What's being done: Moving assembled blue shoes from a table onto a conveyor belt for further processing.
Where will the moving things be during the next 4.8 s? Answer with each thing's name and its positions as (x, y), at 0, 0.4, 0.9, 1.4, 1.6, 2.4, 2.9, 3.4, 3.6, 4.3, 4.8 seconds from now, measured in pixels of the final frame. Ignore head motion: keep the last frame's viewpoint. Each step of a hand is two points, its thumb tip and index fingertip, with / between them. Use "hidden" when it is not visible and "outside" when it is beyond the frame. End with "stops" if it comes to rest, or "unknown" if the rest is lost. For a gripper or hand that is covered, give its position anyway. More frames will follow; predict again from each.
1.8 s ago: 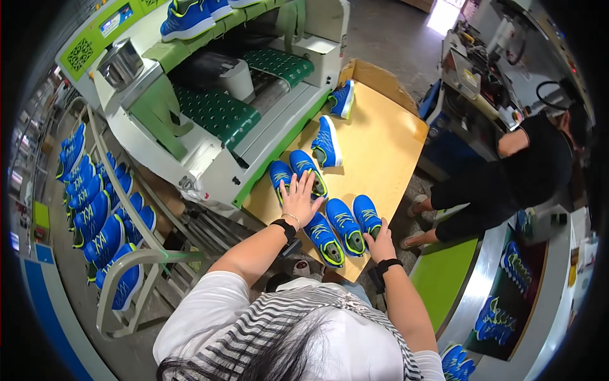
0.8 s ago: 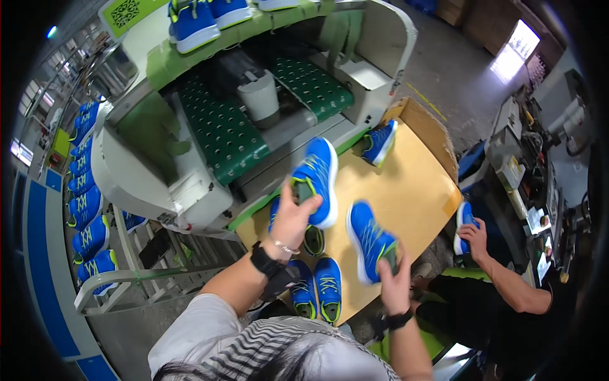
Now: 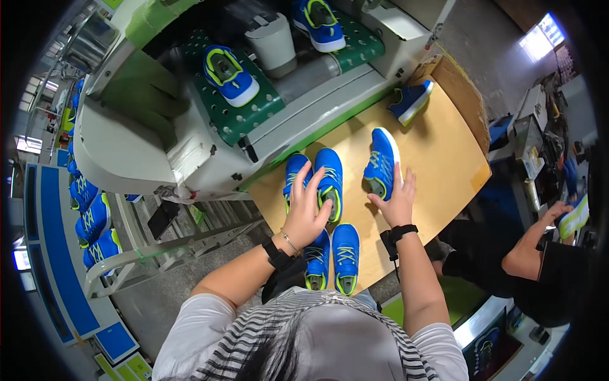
blue sneaker: (411, 102) (411, 102) (411, 102) (432, 127) (400, 175) (281, 88) (254, 58) stops
blue sneaker: (383, 163) (393, 154) (359, 181) (359, 181) (359, 181) (356, 178) (327, 13) (312, 17) stops
blue sneaker: hidden hidden hidden hidden hidden (423, 124) (423, 124) (434, 129) (436, 158) (392, 201) (255, 100)
blue sneaker: (345, 257) (345, 257) (345, 257) (345, 257) (345, 257) (345, 257) (345, 257) (345, 257) (345, 257) (342, 246) (377, 212)
left hand: (327, 201)/(320, 169) (328, 196)/(314, 165) (334, 202)/(328, 173) (336, 209)/(329, 176) (341, 211)/(332, 175) (297, 103)/(254, 76) (320, 179)/(315, 150) (324, 195)/(319, 173) (324, 191)/(320, 165) (373, 191)/(378, 183) (278, 108)/(234, 90)
right hand: (369, 197)/(393, 162) (382, 186)/(405, 157) (386, 121)/(393, 104) (424, 132)/(442, 135) (394, 196)/(413, 183) (349, 202)/(370, 178) (336, 46)/(349, 11) (409, 140)/(436, 130) (414, 172)/(438, 169) (329, 271)/(347, 239) (390, 221)/(406, 198)

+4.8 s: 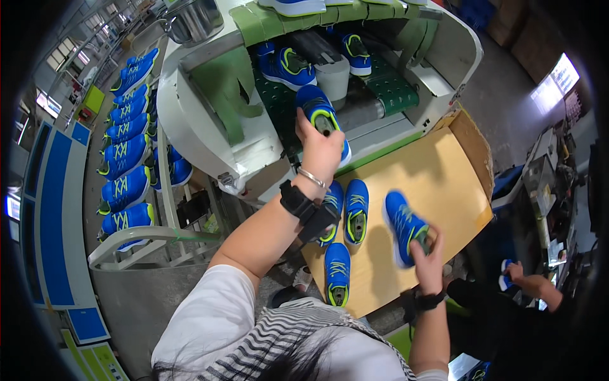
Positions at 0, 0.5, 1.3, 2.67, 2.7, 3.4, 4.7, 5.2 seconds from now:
blue sneaker: (322, 120) (277, 57) stops
blue sneaker: (406, 229) (394, 76) (348, 39) stops
blue sneaker: hidden (454, 181) (430, 203) (378, 218) stops
blue sneaker: hidden hidden hidden hidden hidden (415, 160) (437, 184) (332, 128)
left hand: (335, 133)/(296, 110) (340, 179)/(319, 147) (334, 216)/(337, 198) (361, 219)/(363, 198) (360, 219)/(362, 198) (359, 221)/(361, 199) (356, 223)/(356, 199) (312, 135)/(352, 132)
right hand: (413, 243)/(427, 225) (396, 96)/(421, 77) (418, 225)/(435, 220) (340, 310)/(374, 290) (340, 310)/(374, 290) (338, 312)/(374, 291) (430, 194)/(436, 193) (369, 234)/(390, 219)

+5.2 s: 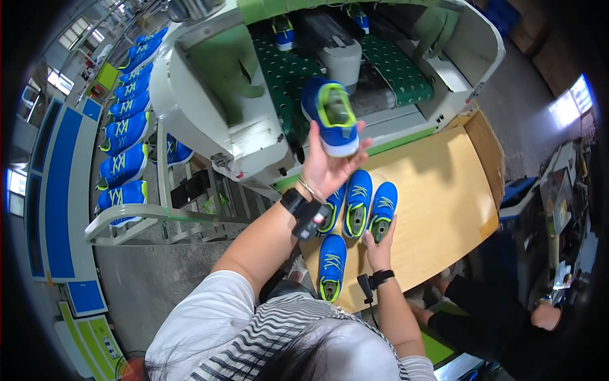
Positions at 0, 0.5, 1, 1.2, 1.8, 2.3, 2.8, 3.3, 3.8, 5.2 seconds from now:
blue sneaker: (383, 211) (427, 76) (401, 58) stops
blue sneaker: (330, 116) (301, 87) stops
blue sneaker: hidden hidden hidden (397, 178) (396, 167) (378, 267) (357, 281) (358, 279) (356, 277) (351, 274)
blue sneaker: hidden hidden hidden hidden hidden hidden hidden hidden (417, 155) (437, 168)
left hand: (314, 122)/(357, 121) (308, 145)/(337, 144) (361, 212)/(357, 190) (360, 210)/(358, 185) (358, 211)/(359, 192) (358, 207)/(359, 191) (355, 192)/(357, 175) (356, 192)/(358, 175) (359, 203)/(360, 185) (351, 216)/(351, 195)
right hand: (370, 231)/(393, 216) (428, 108)/(446, 88) (390, 223)/(398, 209) (364, 296)/(375, 280) (395, 169)/(407, 179) (366, 282)/(382, 272) (342, 280)/(365, 274) (344, 280)/(367, 274) (347, 285)/(367, 282) (405, 177)/(436, 172)

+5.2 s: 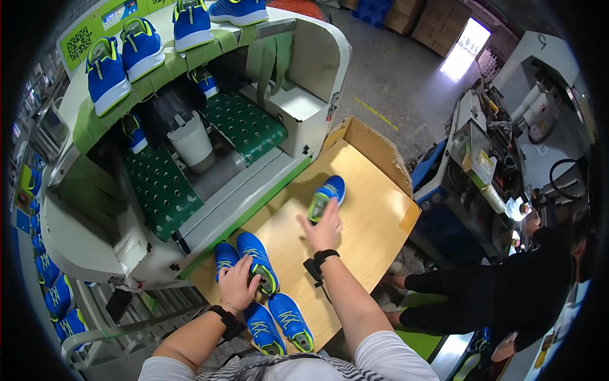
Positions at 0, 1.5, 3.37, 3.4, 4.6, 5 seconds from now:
blue sneaker: (326, 198) (305, 319) (340, 258) (333, 244) (216, 115) (216, 115)
blue sneaker: hidden hidden (280, 218) (260, 214) (138, 175) (138, 175)
left hand: (259, 278)/(251, 258) (269, 265)/(261, 247) (269, 221)/(287, 222) (252, 223)/(274, 221) (282, 260)/(275, 242) (272, 271)/(265, 253)
right hand: (301, 218)/(332, 199) (309, 328)/(329, 307) (343, 267)/(362, 248) (339, 253)/(358, 233) (324, 316)/(326, 305) (313, 213)/(320, 189)

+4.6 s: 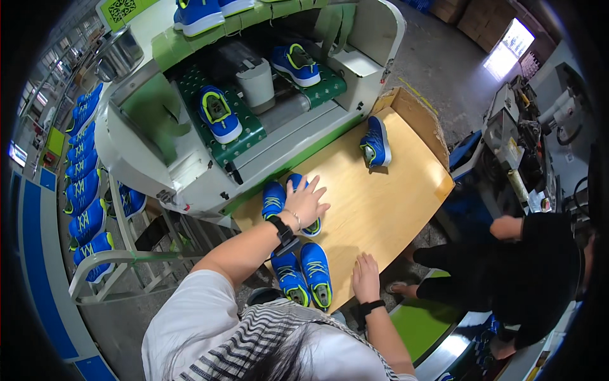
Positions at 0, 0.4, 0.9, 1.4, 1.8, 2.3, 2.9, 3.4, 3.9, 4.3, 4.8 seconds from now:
blue sneaker: (375, 143) (375, 143) (384, 191) (349, 262) (344, 257) (345, 257) (345, 257) (346, 262) stops
blue sneaker: hidden hidden hidden hidden hidden hidden (384, 157) (384, 157) (384, 157) (384, 157) (380, 172)
left hand: (326, 205)/(322, 189) (315, 215)/(311, 198) (313, 215)/(309, 200) (312, 206)/(312, 193) (307, 204)/(310, 187) (308, 203)/(310, 187) (307, 207)/(308, 190) (314, 216)/(314, 197) (313, 220)/(314, 200) (309, 225)/(312, 205) (330, 216)/(324, 190)
right hand: (355, 269)/(359, 259) (357, 168)/(366, 146) (381, 214)/(395, 200) (341, 281)/(362, 262) (342, 274)/(358, 260) (340, 275)/(360, 259) (342, 275)/(360, 262) (347, 283)/(367, 268) (370, 225)/(378, 214) (366, 197)/(381, 176) (378, 184)/(388, 176)

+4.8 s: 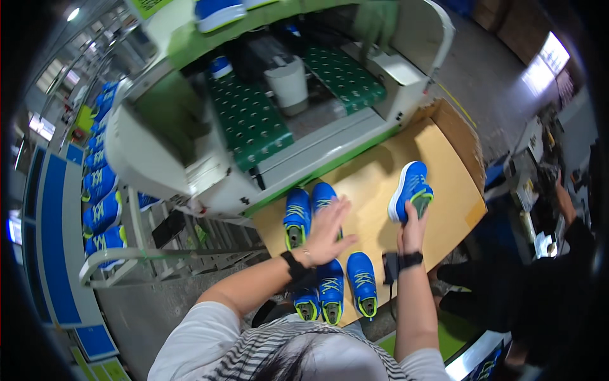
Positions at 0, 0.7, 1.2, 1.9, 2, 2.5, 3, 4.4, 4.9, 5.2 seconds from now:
blue sneaker: (362, 284) (376, 260) (335, 69) stops
blue sneaker: (411, 191) (253, 135) (239, 117) stops
blue sneaker: hidden hidden (416, 172) (404, 235) (382, 259) (361, 280) stops
left hand: (352, 233)/(350, 205) (246, 150)/(279, 144) (328, 234)/(327, 207) (328, 234)/(328, 208) (328, 232)/(328, 206) (329, 220)/(330, 196) (329, 212)/(331, 190) (330, 224)/(330, 199) (334, 230)/(336, 205) (332, 231)/(333, 206)
right hand: (407, 204)/(419, 195) (384, 274)/(405, 257) (347, 103)/(362, 74) (392, 261)/(418, 242) (372, 284)/(396, 264) (337, 309)/(366, 302) (319, 313)/(358, 299) (320, 319)/(360, 305) (338, 326)/(361, 311) (400, 287)/(401, 283)

